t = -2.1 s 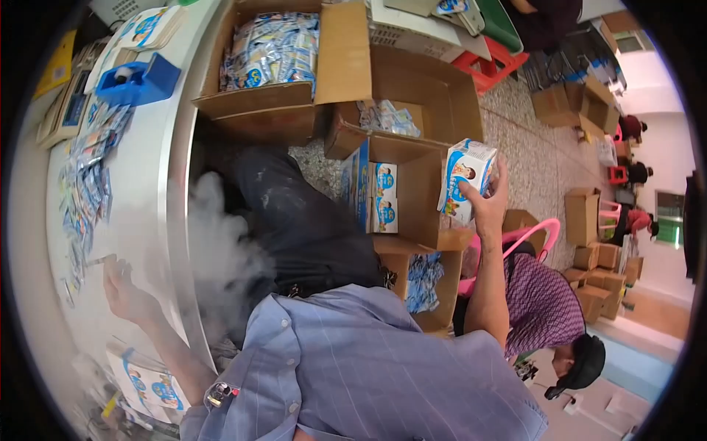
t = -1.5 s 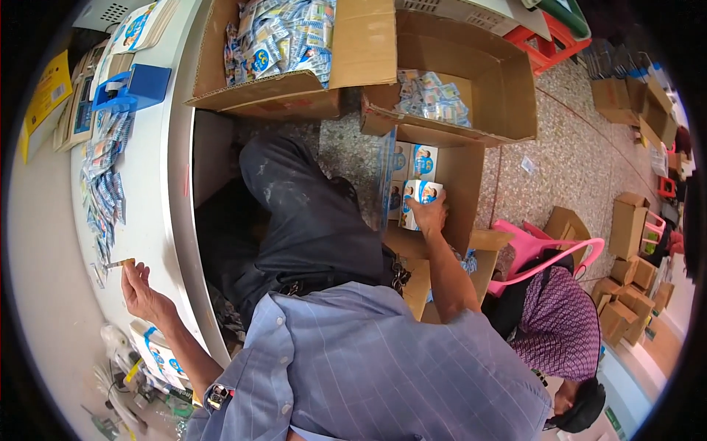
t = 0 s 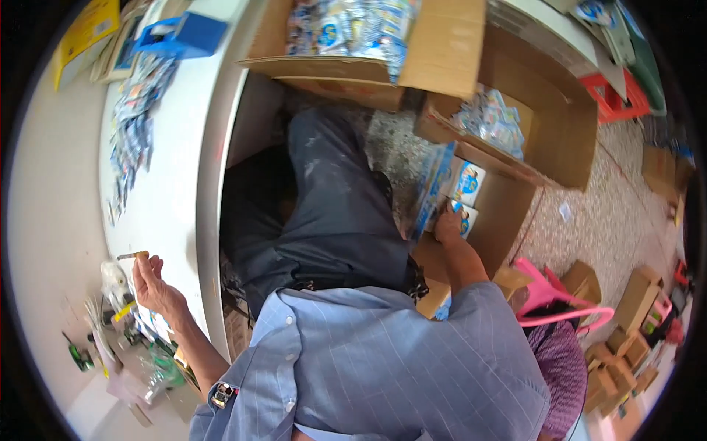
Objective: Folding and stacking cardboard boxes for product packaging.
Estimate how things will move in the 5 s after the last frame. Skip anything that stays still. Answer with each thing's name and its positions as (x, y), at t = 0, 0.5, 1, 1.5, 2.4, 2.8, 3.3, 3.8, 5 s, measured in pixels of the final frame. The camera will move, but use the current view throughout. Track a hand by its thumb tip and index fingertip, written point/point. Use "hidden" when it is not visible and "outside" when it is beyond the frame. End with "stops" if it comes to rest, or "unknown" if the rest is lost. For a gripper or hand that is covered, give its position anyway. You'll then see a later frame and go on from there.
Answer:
cigarette: (133, 256) (163, 322) (190, 362) (186, 350) (184, 343) (189, 341) (184, 333) hidden hidden
left hand: (141, 259)/(142, 251) (157, 369)/(157, 363) (196, 368)/(194, 368) (190, 354)/(190, 353) (189, 351)/(187, 347) (190, 347)/(186, 342) (188, 342)/(184, 339) (185, 336)/(183, 335) (194, 322)/(188, 331)
right hand: (437, 222)/(442, 216) (440, 105)/(445, 93) (326, 147)/(329, 141) unknown

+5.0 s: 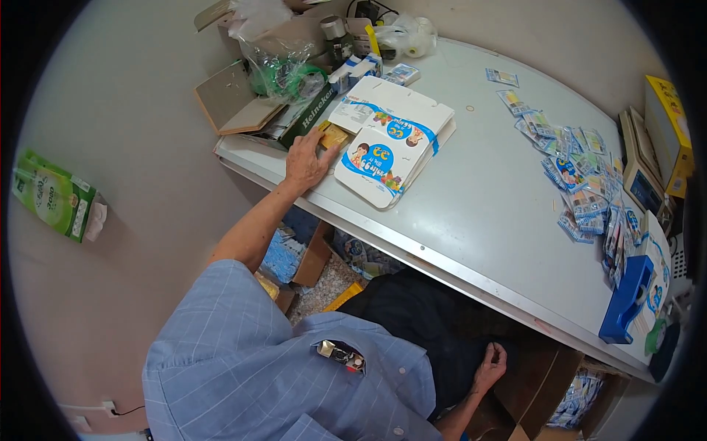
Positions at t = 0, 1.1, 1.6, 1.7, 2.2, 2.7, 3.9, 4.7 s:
small yellow cigarette pack: (331, 138) (314, 134) (280, 116) stops
white and blue folding carton: (391, 139) (391, 139) (391, 139) (391, 139) (391, 139) (395, 140) (473, 109) (504, 192)
left hand: (338, 149)/(321, 130) (323, 154)/(309, 130) (296, 120)/(273, 124) (297, 120)/(272, 123) (347, 153)/(339, 140) (358, 114)/(331, 102) (439, 96)/(386, 66) (487, 174)/(460, 149)
right hand: (491, 346)/(493, 344) (494, 342)/(495, 342) (494, 343)/(495, 343) (494, 344)/(495, 344) (492, 346)/(494, 345) (501, 353)/(501, 351) (569, 123)/(554, 128) (537, 218)/(551, 208)

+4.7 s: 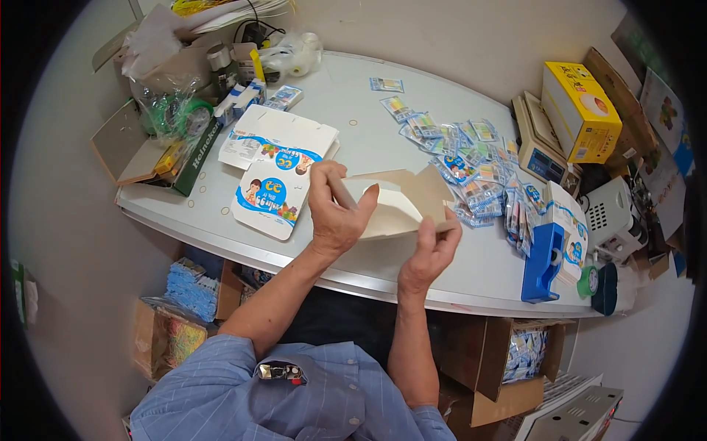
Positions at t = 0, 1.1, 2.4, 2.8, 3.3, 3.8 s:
white and blue folding carton: (392, 203) (396, 216) (407, 242) (418, 196) (412, 150) (347, 75)
left hand: (372, 190)/(343, 172) (385, 200)/(386, 180) (392, 236)/(395, 194) (378, 242)/(395, 238) (309, 175)/(286, 144) (248, 160)/(213, 160)
right hand: (428, 222)/(442, 207) (423, 210)/(429, 191) (462, 221)/(453, 209) (439, 240)/(449, 192) (426, 173)/(425, 159) (330, 153)/(350, 159)

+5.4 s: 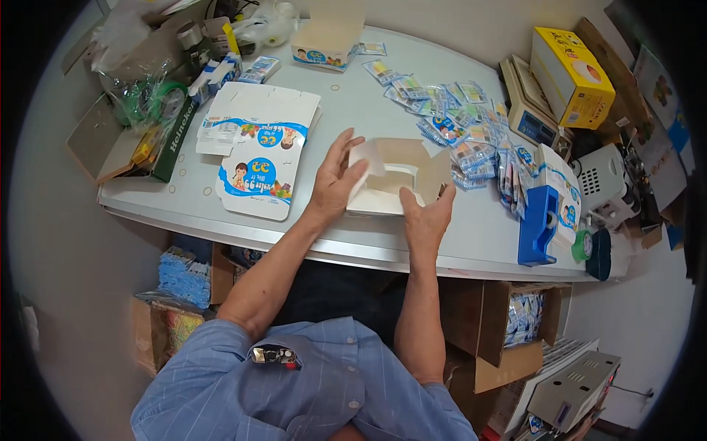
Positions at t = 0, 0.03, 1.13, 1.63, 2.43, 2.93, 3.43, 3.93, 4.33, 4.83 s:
white and blue folding carton: (395, 179) (393, 176) (388, 194) (334, 9) (275, 30) stops
white and blue folding carton: (261, 147) (261, 147) (261, 147) (261, 147) (263, 149) (275, 111) (383, 152) (387, 171) (396, 177) (385, 192)
left hand: (365, 162)/(353, 133) (365, 164)/(354, 134) (378, 167)/(366, 156) (332, 70)/(315, 23) (242, 100)/(213, 103) (247, 104)/(181, 95) (366, 139)/(313, 114) (356, 166)/(345, 115) (372, 163)/(365, 122) (354, 167)/(355, 146)
right hand: (403, 183)/(441, 172) (404, 185)/(439, 171) (408, 179)/(418, 158) (466, 159)/(462, 142) (277, 137)/(317, 126) (393, 86)/(381, 96) (446, 174)/(457, 169) (398, 172)/(440, 168) (398, 188)/(428, 166) (416, 204)/(428, 181)

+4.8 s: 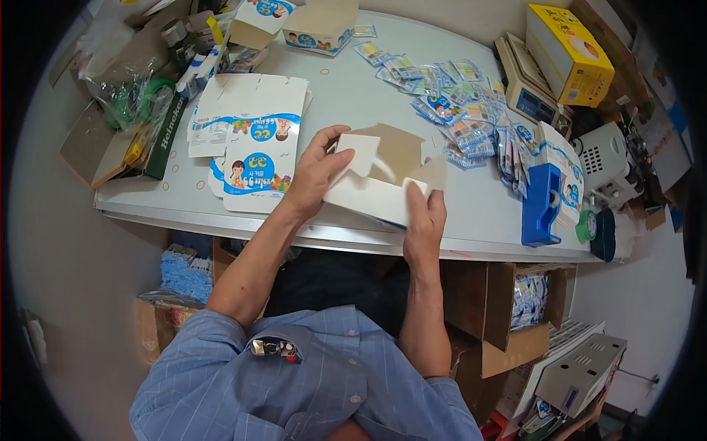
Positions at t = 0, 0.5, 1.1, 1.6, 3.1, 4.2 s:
white and blue folding carton: (381, 174) (380, 166) (371, 180) (376, 177) (382, 193) (396, 182)
left hand: (347, 150)/(348, 128) (358, 163)/(354, 138) (353, 166)/(351, 146) (355, 144)/(356, 131) (376, 164)/(374, 159) (382, 160)/(382, 143)
right hand: (414, 185)/(426, 161) (407, 179)/(425, 150) (409, 161)/(426, 142) (396, 176)/(405, 150) (391, 187)/(409, 163) (474, 181)/(471, 167)

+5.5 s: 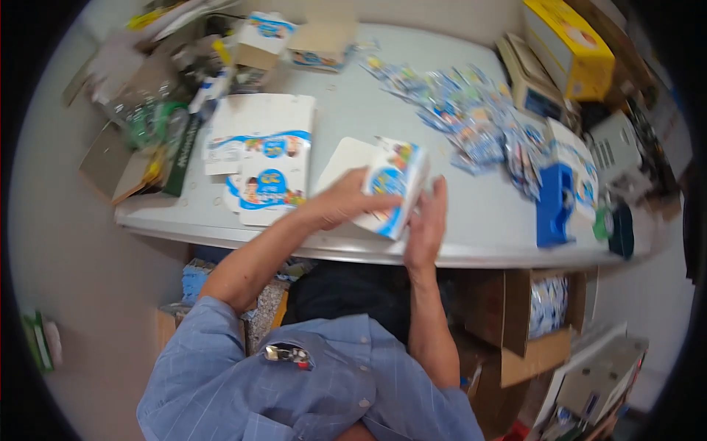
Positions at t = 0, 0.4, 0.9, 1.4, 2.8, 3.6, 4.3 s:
white and blue folding carton: (378, 185) (302, 74) (203, 18) (203, 97) (311, 30) stops
white and blue folding carton: (263, 154) (263, 154) (263, 154) (263, 154) (265, 158) (201, 148) (383, 141)
left hand: (396, 200)/(397, 191) (340, 134)/(347, 121) (217, 38)/(221, 22) (240, 142)/(230, 141) (234, 94)/(219, 100) (201, 110)/(156, 117) (360, 112)/(309, 96)
right hand: (426, 202)/(438, 179) (418, 200)/(423, 190) (409, 208)/(410, 200) (374, 191)/(378, 180) (314, 146)/(330, 136) (315, 101)/(321, 104) (455, 152)/(456, 151)

